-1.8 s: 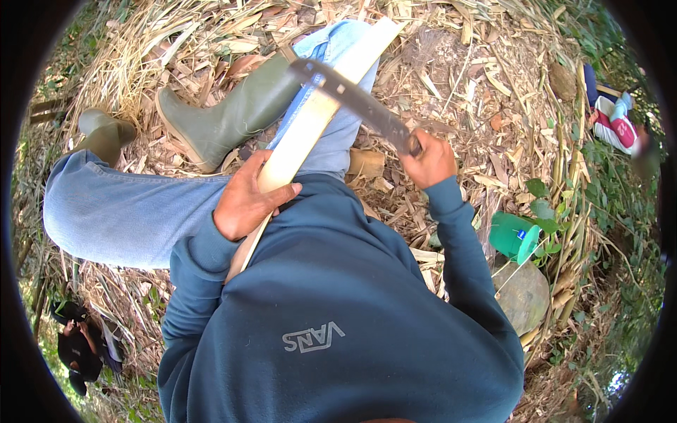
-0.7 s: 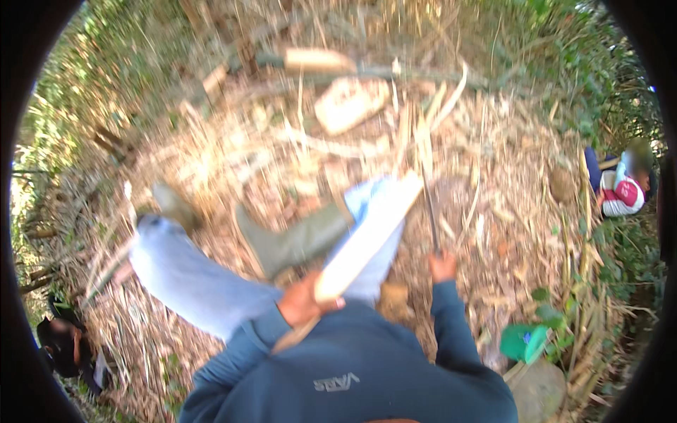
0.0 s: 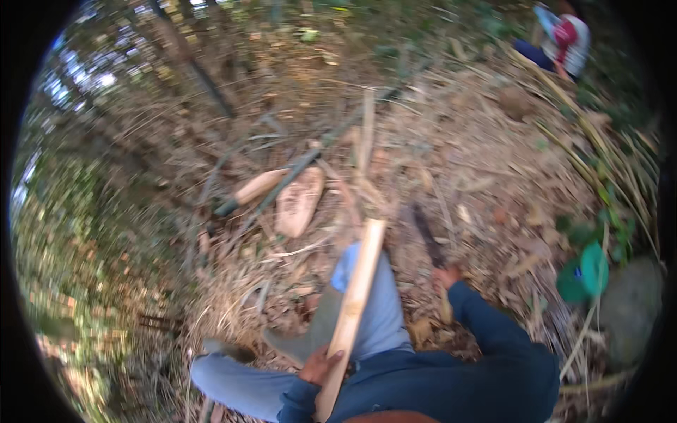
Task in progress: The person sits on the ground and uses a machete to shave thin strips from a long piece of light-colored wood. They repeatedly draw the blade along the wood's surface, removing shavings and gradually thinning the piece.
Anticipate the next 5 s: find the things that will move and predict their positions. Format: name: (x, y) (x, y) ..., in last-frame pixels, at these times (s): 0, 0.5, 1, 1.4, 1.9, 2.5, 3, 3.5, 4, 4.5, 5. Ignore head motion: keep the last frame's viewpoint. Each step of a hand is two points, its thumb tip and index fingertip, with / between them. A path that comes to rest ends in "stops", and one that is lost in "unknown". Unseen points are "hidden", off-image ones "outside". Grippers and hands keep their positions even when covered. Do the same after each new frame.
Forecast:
long pale bamboo slat: (350, 315) (352, 303) (353, 332) (350, 316) (351, 298) (344, 313) (347, 317) (347, 316) (350, 324) (352, 318) (350, 316)
machete with holes in the blade: (431, 243) (422, 251) (431, 243) (431, 243) (428, 246) (409, 275) (359, 298) (361, 284) (367, 303) (374, 284) (395, 239)
left hand: (342, 351)/(343, 354) (346, 346)/(343, 349) (348, 343)/(343, 338) (371, 339)/(328, 320) (355, 332)/(337, 317) (351, 336)/(354, 329) (355, 335)/(341, 333) (355, 339)/(343, 336) (358, 343)/(345, 340) (356, 346)/(345, 340) (355, 350)/(345, 339)
right hand: (430, 270)/(433, 278) (420, 276)/(423, 281) (432, 264)/(438, 271) (431, 268)/(436, 273) (426, 272)/(431, 277) (410, 293)/(415, 286) (393, 307)/(401, 297) (400, 298)/(403, 289) (405, 302)/(412, 293) (409, 288)/(416, 282) (419, 260)/(428, 258)

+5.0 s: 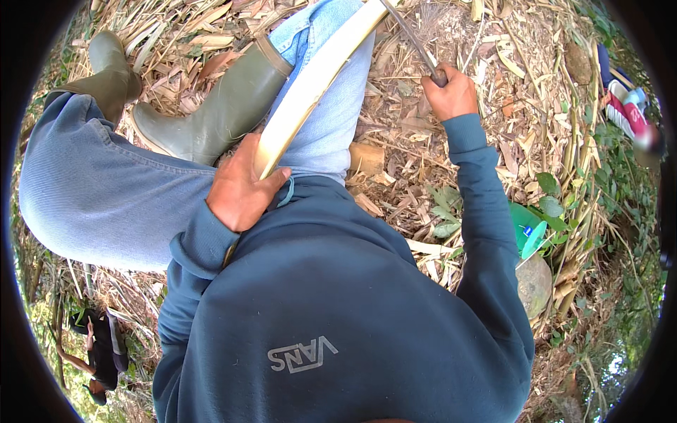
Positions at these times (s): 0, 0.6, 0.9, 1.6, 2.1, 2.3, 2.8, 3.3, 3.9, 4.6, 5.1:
long pale bamboo slat: (293, 109) (295, 109) (295, 107) (289, 119) (285, 122) (285, 126) (288, 120) stops
machete with holes in the blade: (411, 38) (439, 24) (369, 43) (335, 91) (364, 50) (367, 57) (371, 49) (417, 27) (359, 67) (397, 50) (446, 48)
left hand: (285, 171)/(270, 145) (283, 174)/(269, 143) (288, 173)/(280, 153) (286, 176)/(280, 160) (285, 176)/(280, 158) (286, 176)/(281, 158) (288, 178)/(283, 158) (286, 184)/(281, 164) (282, 181)/(272, 158) stops
right hand: (426, 85)/(434, 90) (442, 58)/(449, 64) (401, 101)/(410, 104) (393, 134)/(401, 122) (413, 114)/(418, 105) (419, 110)/(425, 107) (420, 97)/(428, 94) (434, 71)/(444, 75) (406, 118)/(417, 117) (426, 104)/(435, 106) (443, 71)/(452, 74)

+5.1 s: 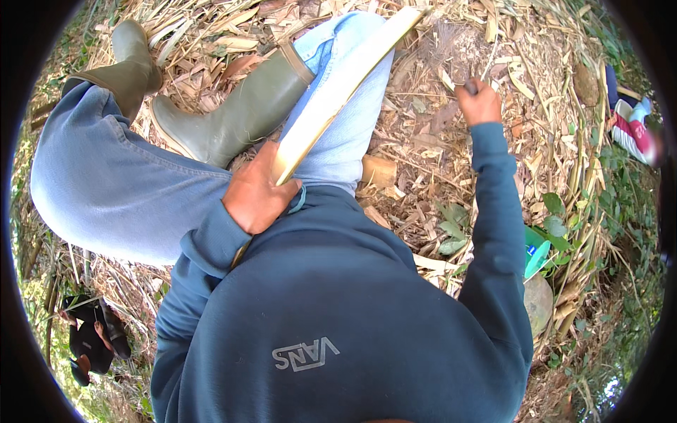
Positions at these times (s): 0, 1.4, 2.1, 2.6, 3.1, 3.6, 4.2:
long pale bamboo slat: (309, 125) (317, 129) (317, 126) (312, 122) (294, 119) (295, 123) (296, 129)
machete with holes in the blade: (461, 66) (398, 81) (431, 49) (459, 67) (364, 116) (390, 74) (406, 62)
left hand: (297, 183)/(286, 156) (309, 176)/(283, 148) (305, 179)/(278, 150) (306, 174)/(271, 143) (292, 162)/(263, 129) (296, 168)/(269, 136) (297, 175)/(273, 142)
right hand: (457, 88)/(465, 92) (429, 125)/(436, 128) (448, 97)/(454, 102) (456, 117)/(462, 126) (401, 162)/(413, 160) (415, 126)/(421, 124) (425, 105)/(430, 105)

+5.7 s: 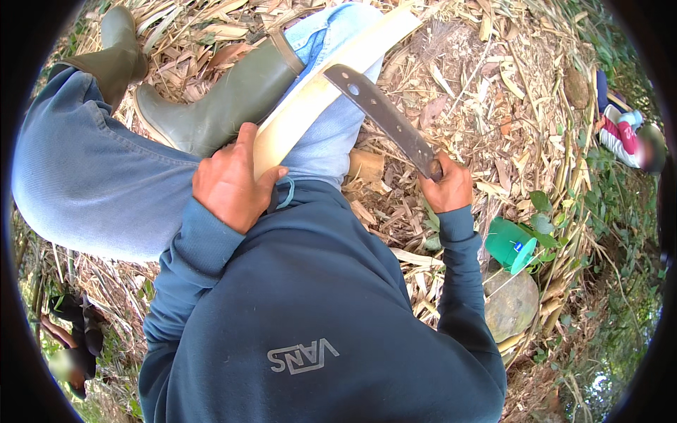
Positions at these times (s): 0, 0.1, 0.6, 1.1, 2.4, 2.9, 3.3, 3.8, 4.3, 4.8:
long pale bamboo slat: (292, 119) (291, 120) (291, 121) (291, 121) (291, 125) (285, 117) (286, 115) (280, 121) (276, 121) (285, 118)
machete with holes in the blade: (389, 118) (386, 122) (412, 96) (413, 95) (445, 74) (432, 85) (367, 130) (361, 141) (357, 143) (372, 129)
left hand: (279, 170)/(251, 130) (278, 169)/(251, 128) (277, 172)/(251, 130) (278, 174)/(251, 134) (276, 177)/(253, 143) (280, 166)/(252, 132) (282, 159)/(252, 123) stops
right hand: (426, 168)/(434, 164) (424, 169)/(433, 164) (435, 143)/(442, 143) (443, 134)/(450, 137) (456, 118)/(461, 122) (441, 144)/(447, 148) (410, 176)/(418, 170) (413, 181)/(418, 172) (411, 175)/(420, 171) (419, 170)/(426, 164)

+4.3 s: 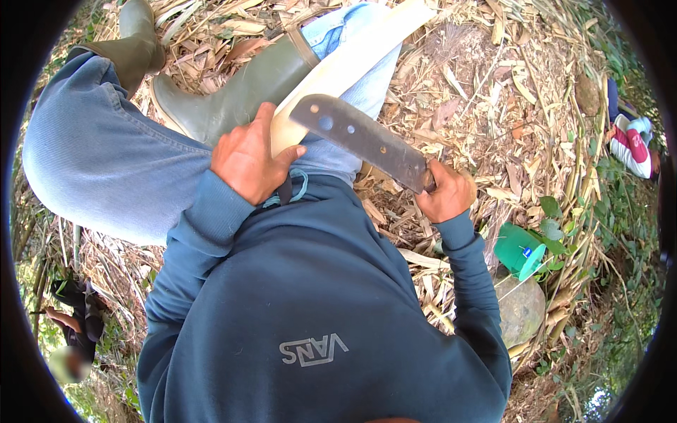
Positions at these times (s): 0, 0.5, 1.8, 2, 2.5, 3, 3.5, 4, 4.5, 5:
long pale bamboo slat: (291, 113) (300, 111) (310, 110) stops
machete with holes in the blade: (370, 141) (386, 127) (422, 101) (432, 99) (440, 99) (435, 90) (441, 87) (449, 77) (456, 108) (398, 104)
left hand: (298, 149)/(271, 113) (299, 149)/(272, 112) (304, 153)/(278, 123) (304, 153)/(278, 122) (304, 155)/(278, 126) (303, 156)/(278, 126) (304, 156)/(278, 129) (299, 156)/(278, 128) (303, 157)/(285, 135) (306, 155)/(291, 140)
right hand: (423, 174)/(432, 170) (431, 169)/(438, 163) (447, 153)/(454, 148) (453, 147)/(459, 141) (459, 144)/(465, 140) (463, 134)/(467, 133) (466, 129)/(470, 132) (464, 121)/(471, 124) (452, 137)/(459, 144) (433, 157)/(440, 153)

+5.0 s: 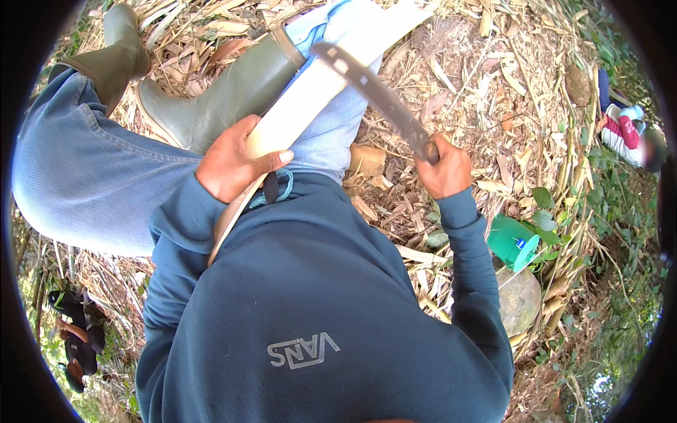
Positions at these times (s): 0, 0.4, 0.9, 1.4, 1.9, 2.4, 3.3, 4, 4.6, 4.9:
machete with holes in the blade: (385, 99) (395, 99) (426, 69) (450, 56) (445, 67) (422, 51) (451, 39) (415, 105) (428, 84) (437, 77)
left hand: (292, 155)/(277, 140) (290, 156)/(277, 138) (288, 158)/(275, 139) (290, 159)/(277, 141) (290, 154)/(278, 138) (292, 150)/(281, 135) (297, 149)/(285, 138) (285, 154)/(256, 120) stops
right hand: (422, 152)/(429, 148) (439, 134)/(447, 135) (447, 116)/(454, 121) (455, 102)/(462, 106) (452, 97)/(458, 101) (446, 94)/(453, 100) (456, 81)/(464, 88) (447, 147)/(455, 149) (451, 125)/(457, 127) (453, 121)/(458, 125)

